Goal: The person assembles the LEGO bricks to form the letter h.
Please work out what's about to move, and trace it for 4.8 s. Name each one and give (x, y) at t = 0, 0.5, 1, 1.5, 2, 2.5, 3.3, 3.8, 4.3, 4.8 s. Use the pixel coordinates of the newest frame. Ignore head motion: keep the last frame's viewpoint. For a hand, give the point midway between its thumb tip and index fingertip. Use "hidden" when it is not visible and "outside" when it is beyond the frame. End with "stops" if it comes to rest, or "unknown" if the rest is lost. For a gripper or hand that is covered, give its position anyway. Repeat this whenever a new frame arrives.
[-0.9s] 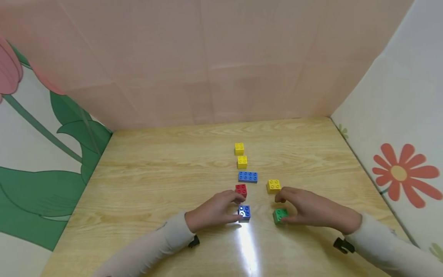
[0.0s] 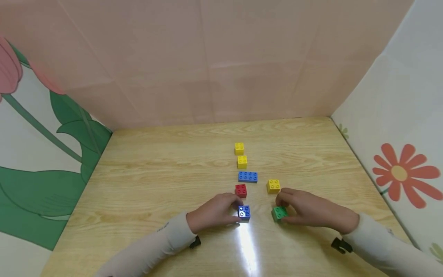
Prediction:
green square brick: (280, 213) (273, 210) (265, 201) (260, 201) (251, 203) (247, 205) stops
right hand: (287, 216) (280, 213) (274, 204) (269, 202) (261, 206) (256, 208) stops

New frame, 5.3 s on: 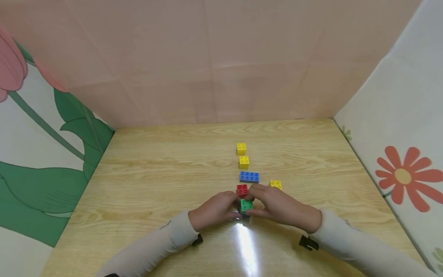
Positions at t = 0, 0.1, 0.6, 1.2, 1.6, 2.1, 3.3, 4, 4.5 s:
right hand: (254, 209) (254, 209) (253, 209) (253, 210) (252, 209) (252, 210) (253, 209) (254, 207) (263, 194)

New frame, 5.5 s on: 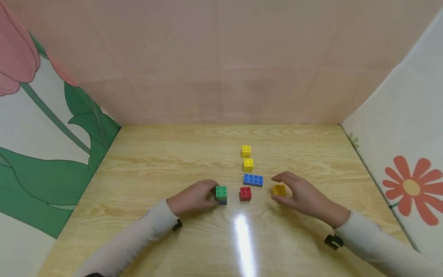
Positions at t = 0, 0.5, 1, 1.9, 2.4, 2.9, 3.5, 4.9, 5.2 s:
green square brick: (221, 193) (214, 186) (206, 183) stops
blue square brick: (222, 202) (215, 195) (208, 192) stops
left hand: (227, 199) (221, 193) (214, 189) (213, 186) (216, 172) (229, 167) (245, 184) (252, 193) (252, 193)

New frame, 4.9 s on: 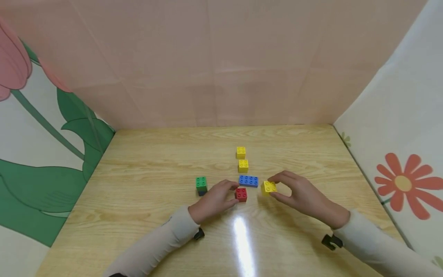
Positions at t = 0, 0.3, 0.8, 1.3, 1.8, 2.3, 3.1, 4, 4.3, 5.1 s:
yellow square brick: (269, 188) (268, 189) (267, 189) (259, 188) (246, 190) stops
right hand: (278, 189) (278, 190) (276, 190) (269, 189) (256, 191) (253, 191) stops

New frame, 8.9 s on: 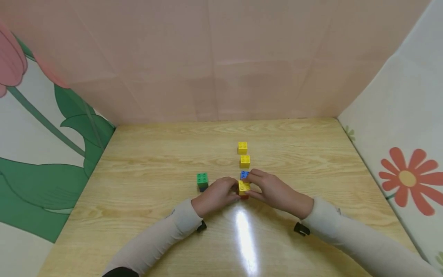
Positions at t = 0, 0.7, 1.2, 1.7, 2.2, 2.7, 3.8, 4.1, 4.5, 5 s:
green square brick: (202, 180) (202, 180) (202, 180) (202, 180) (202, 180) (202, 180) (202, 179) (204, 179) (209, 178) (214, 180)
blue square brick: (203, 189) (203, 189) (203, 189) (203, 189) (203, 189) (203, 189) (204, 189) (205, 189) (210, 188) (215, 190)
left hand: (248, 194) (250, 193) (245, 182) (238, 173) (224, 171) (213, 175) (209, 179) (211, 179) (216, 179) (221, 182)
right hand: (252, 189) (254, 190) (256, 185) (260, 176) (262, 175) stops

